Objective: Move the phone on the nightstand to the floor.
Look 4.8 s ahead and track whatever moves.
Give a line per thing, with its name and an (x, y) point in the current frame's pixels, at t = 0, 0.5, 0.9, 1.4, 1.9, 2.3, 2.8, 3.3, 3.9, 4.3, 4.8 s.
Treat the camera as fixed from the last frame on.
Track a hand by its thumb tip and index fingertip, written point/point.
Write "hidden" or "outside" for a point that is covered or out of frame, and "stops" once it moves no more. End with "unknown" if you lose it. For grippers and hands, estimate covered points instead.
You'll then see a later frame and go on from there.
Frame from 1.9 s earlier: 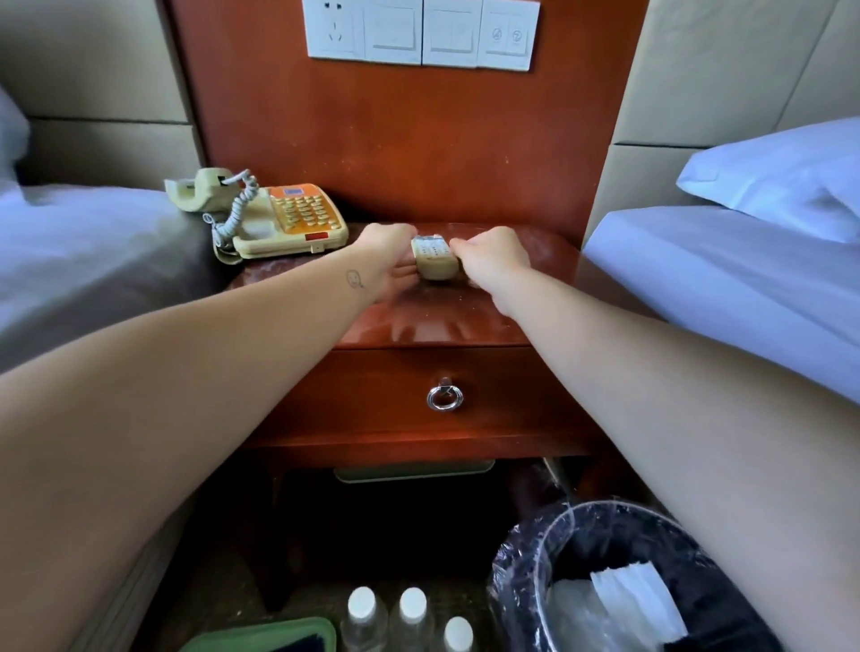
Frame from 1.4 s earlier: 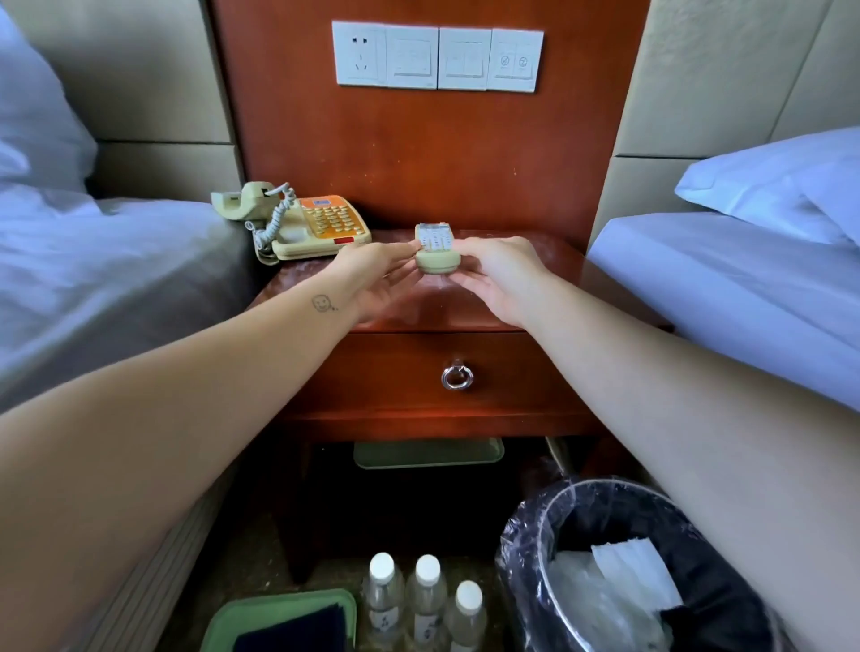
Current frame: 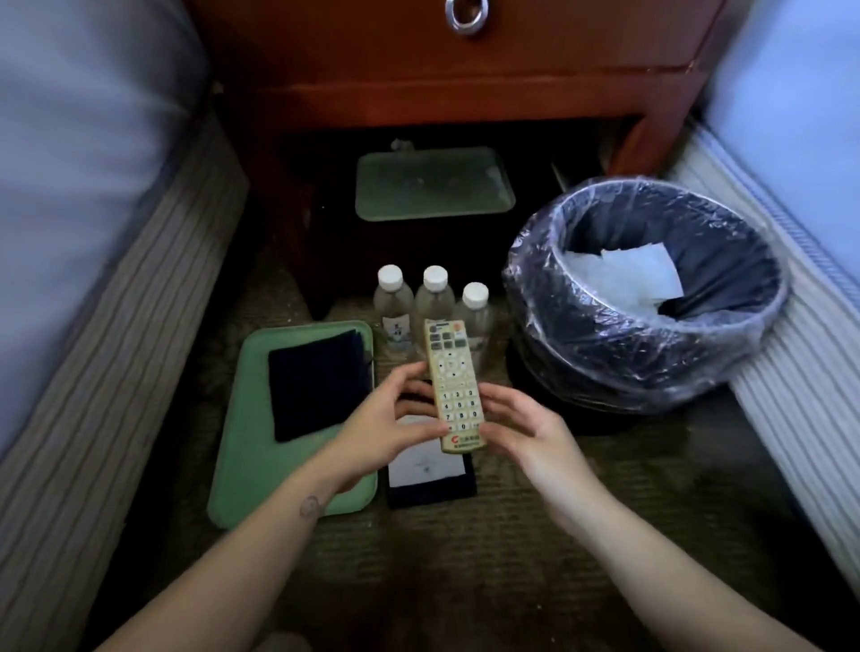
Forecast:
beige remote control: (454, 386) (489, 429) (489, 442) (478, 411) stops
left hand: (448, 429)/(432, 364) (485, 459)/(485, 422) (487, 466)/(490, 432) (463, 341)/(473, 306) outside outside outside outside outside outside outside
right hand: (478, 427)/(474, 389) (506, 467)/(499, 433) (507, 476)/(497, 447) (456, 391)/(433, 353) outside outside outside outside outside outside outside

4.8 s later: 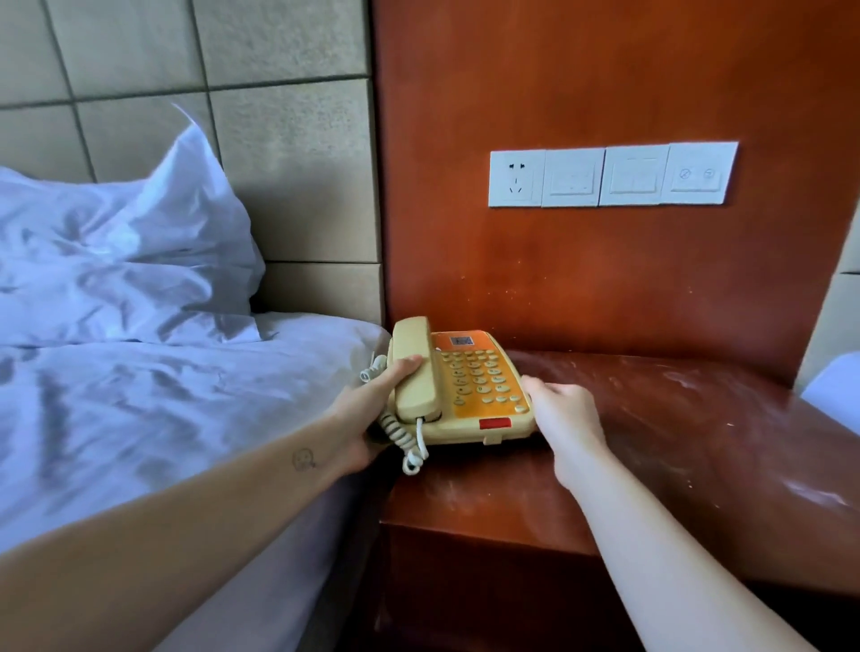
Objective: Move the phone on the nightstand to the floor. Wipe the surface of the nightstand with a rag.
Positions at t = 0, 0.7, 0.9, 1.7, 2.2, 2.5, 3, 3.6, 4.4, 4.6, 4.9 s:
beige and orange telephone: (460, 384) (806, 614) outside hidden hidden hidden hidden hidden hidden hidden hidden
beige telephone handset: (414, 367) (715, 549) outside hidden hidden hidden hidden hidden hidden hidden hidden
left hand: (427, 362)/(423, 387) (686, 530)/(664, 552) outside unknown
right hand: (524, 376)/(508, 394) outside/(857, 569) outside unknown

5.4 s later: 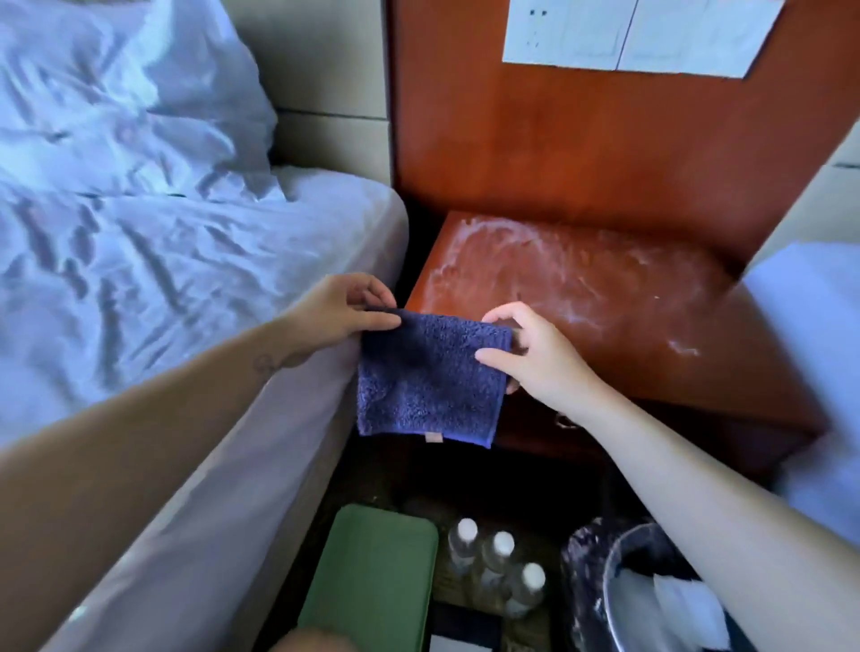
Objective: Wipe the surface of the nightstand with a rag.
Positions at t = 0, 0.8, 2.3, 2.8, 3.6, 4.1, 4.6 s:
dark blue rag: (431, 378) (458, 330) (459, 252) (469, 230) (467, 230) (460, 254) (443, 295)
left hand: (394, 326)/(391, 311) (440, 328)/(434, 290) (451, 247)/(450, 226) (463, 229)/(460, 203) (462, 225)/(459, 206) (450, 253)/(448, 225) (436, 291)/(430, 261)
right hand: (478, 355)/(482, 331) (462, 342)/(486, 327) (463, 245)/(484, 229) (471, 228)/(491, 208) (473, 223)/(487, 208) (462, 248)/(479, 226) (445, 289)/(466, 263)

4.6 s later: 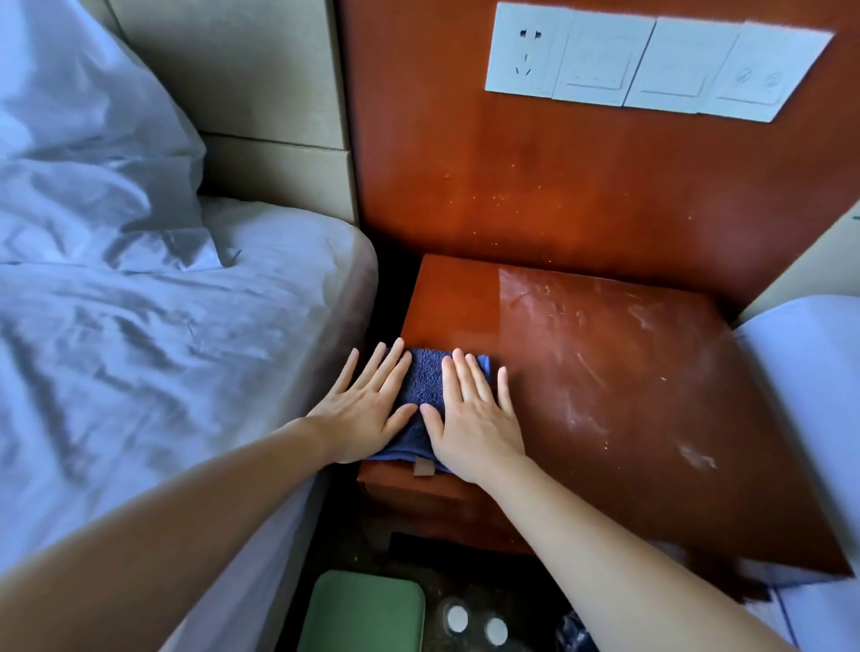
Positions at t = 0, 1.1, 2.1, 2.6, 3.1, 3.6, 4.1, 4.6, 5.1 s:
dark blue rag: (423, 406) (440, 358) (520, 291) (521, 304) (525, 372) (524, 472) (433, 507) (444, 502) (612, 516)
left hand: (415, 404)/(405, 346) (431, 351)/(420, 306) (513, 285)/(506, 252) (514, 297)/(508, 264) (519, 368)/(510, 324) (516, 466)/(508, 403) (414, 531)/(422, 440) (423, 519)/(435, 437) (599, 508)/(592, 439)
right hand: (425, 396)/(448, 350) (445, 346)/(460, 309) (528, 281)/(539, 255) (528, 295)/(540, 267) (534, 365)/(548, 326) (533, 466)/(553, 410) (435, 524)/(471, 447) (447, 519)/(484, 441) (652, 527)/(657, 448)

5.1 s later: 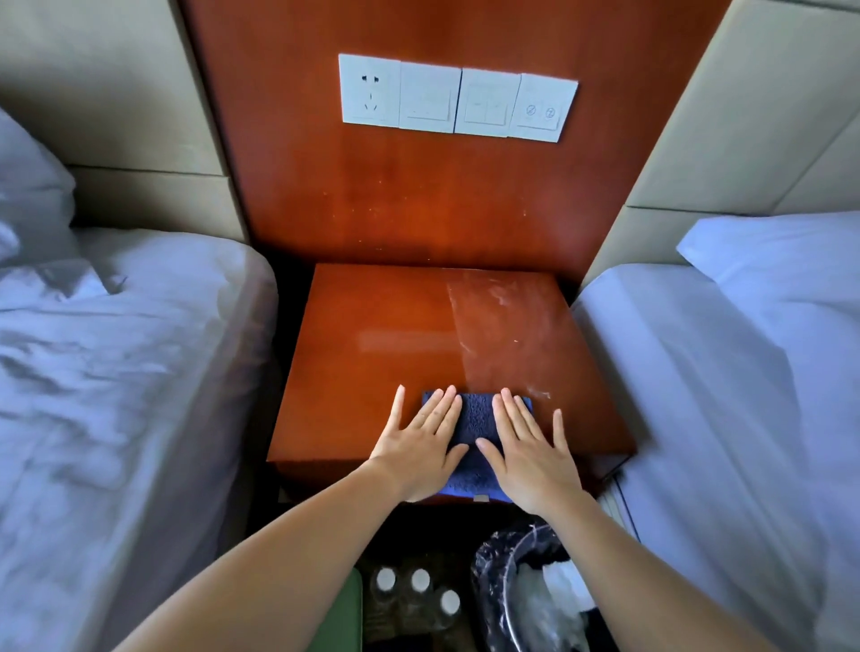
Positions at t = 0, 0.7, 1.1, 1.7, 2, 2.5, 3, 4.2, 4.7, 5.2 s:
dark blue rag: (473, 444) (464, 354) (454, 309) (452, 290) (454, 310) (461, 360) (499, 418) (516, 336) (511, 291) (512, 288)
left hand: (464, 441)/(458, 392) (463, 351)/(452, 312) (453, 305)/(444, 272) (451, 287)/(442, 260) (451, 307)/(444, 276) (462, 367)/(449, 321) (503, 435)/(483, 373) (516, 339)/(504, 300) (513, 289)/(501, 259) (513, 283)/(500, 256)
right hand: (489, 440)/(503, 389) (476, 338)/(485, 313) (459, 296)/(473, 272) (460, 279)/(470, 261) (460, 298)/(470, 276) (474, 346)/(481, 318) (511, 408)/(520, 368) (528, 323)/(535, 298) (520, 281)/(529, 260) (521, 276)/(532, 258)

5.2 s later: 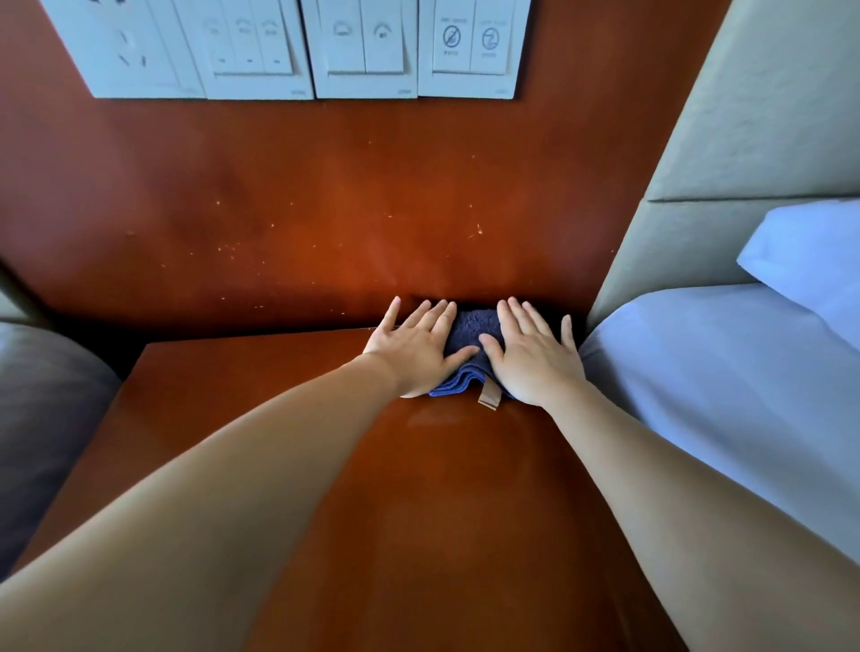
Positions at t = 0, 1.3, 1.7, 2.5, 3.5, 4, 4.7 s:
dark blue rag: (474, 350) (553, 562) outside outside outside outside outside
left hand: (473, 345)/(452, 299) (557, 592)/(529, 474) outside/(562, 626) outside outside outside outside
right hand: (486, 330)/(503, 297) (582, 552)/(603, 472) outside/(664, 623) outside outside outside outside/(63, 594)

